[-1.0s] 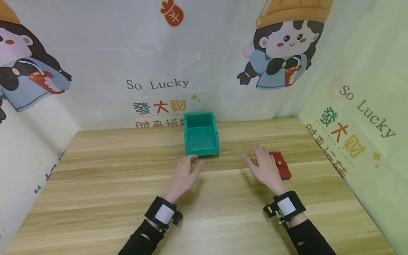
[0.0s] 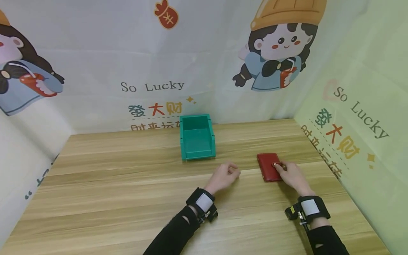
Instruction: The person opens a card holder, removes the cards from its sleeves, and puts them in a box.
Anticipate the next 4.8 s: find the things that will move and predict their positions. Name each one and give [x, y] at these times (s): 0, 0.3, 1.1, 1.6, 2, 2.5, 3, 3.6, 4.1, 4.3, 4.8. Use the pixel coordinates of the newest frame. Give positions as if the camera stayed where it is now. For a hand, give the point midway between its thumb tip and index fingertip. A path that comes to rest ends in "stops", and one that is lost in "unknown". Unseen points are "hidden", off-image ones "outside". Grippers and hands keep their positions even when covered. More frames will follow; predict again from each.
red card holder: [270, 167] [266, 168] [244, 174] [232, 177] [223, 179] [211, 182] [208, 183] stops
left hand: [232, 167] [239, 169] [228, 166] [217, 169] [210, 170] [198, 174] [194, 174] [185, 168] [191, 170] stops
right hand: [267, 161] [261, 163] [241, 169] [231, 172] [224, 173] [211, 176] [209, 177] [203, 175] [202, 176] [201, 177] [200, 179]

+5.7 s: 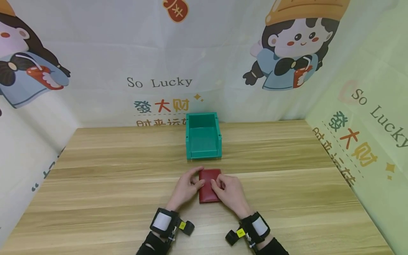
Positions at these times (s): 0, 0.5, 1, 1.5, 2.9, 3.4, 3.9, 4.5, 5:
right hand: [210, 180] [211, 181] [215, 179] [229, 179] [217, 174] [216, 176] [215, 176] [213, 176] [211, 176]

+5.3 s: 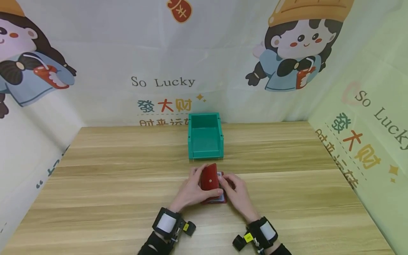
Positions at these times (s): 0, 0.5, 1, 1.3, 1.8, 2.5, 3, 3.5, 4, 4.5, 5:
red card holder: [211, 185] [209, 188] [204, 188] [201, 187] stops
left hand: [208, 172] [199, 171] [190, 175] [184, 177] [179, 177] [190, 180] [196, 180] [198, 181] [197, 181] [196, 181] [193, 181]

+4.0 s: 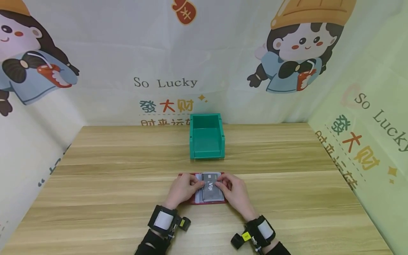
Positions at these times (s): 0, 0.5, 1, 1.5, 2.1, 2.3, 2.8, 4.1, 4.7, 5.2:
black VIP card: [211, 186] [210, 186] [206, 187] [202, 187] [197, 185] [196, 185] [203, 182] [216, 148] [202, 139] [202, 143]
left hand: [198, 181] [197, 181] [194, 180] [191, 180] [186, 178] [186, 177] [191, 177] [202, 176] stops
right hand: [211, 178] [211, 178] [211, 178] [212, 179] [211, 179] [212, 179] [212, 176] [212, 148] [200, 136] [199, 138]

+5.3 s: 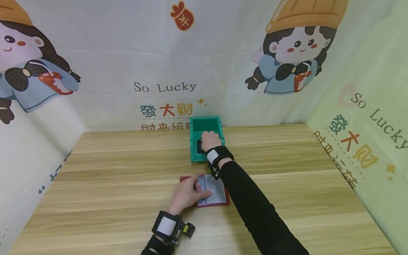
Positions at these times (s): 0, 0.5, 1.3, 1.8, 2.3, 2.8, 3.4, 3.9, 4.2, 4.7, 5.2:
left hand: [203, 179] [203, 179] [203, 178] [203, 179] [203, 179] [203, 179] [203, 179] [200, 175] [202, 177] [199, 177] [193, 180]
right hand: [200, 141] [201, 141] [205, 145] [205, 150] [205, 159] [211, 172] [209, 172] [212, 176] [210, 178] [205, 180] [207, 182]

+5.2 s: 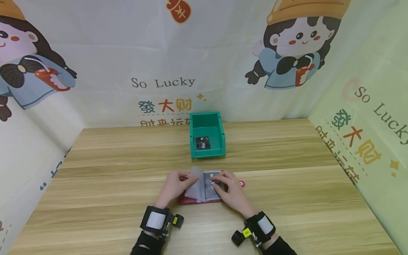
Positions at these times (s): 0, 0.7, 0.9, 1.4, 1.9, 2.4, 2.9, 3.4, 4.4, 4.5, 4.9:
black VIP card: [214, 186] [214, 186] [214, 186] [213, 185] [212, 186] [211, 186] [208, 185] [204, 185] [204, 180] [206, 180] [209, 179]
left hand: [192, 176] [185, 173] [190, 177] [199, 179] [200, 180] [199, 180] [196, 179] [193, 177] [193, 175] stops

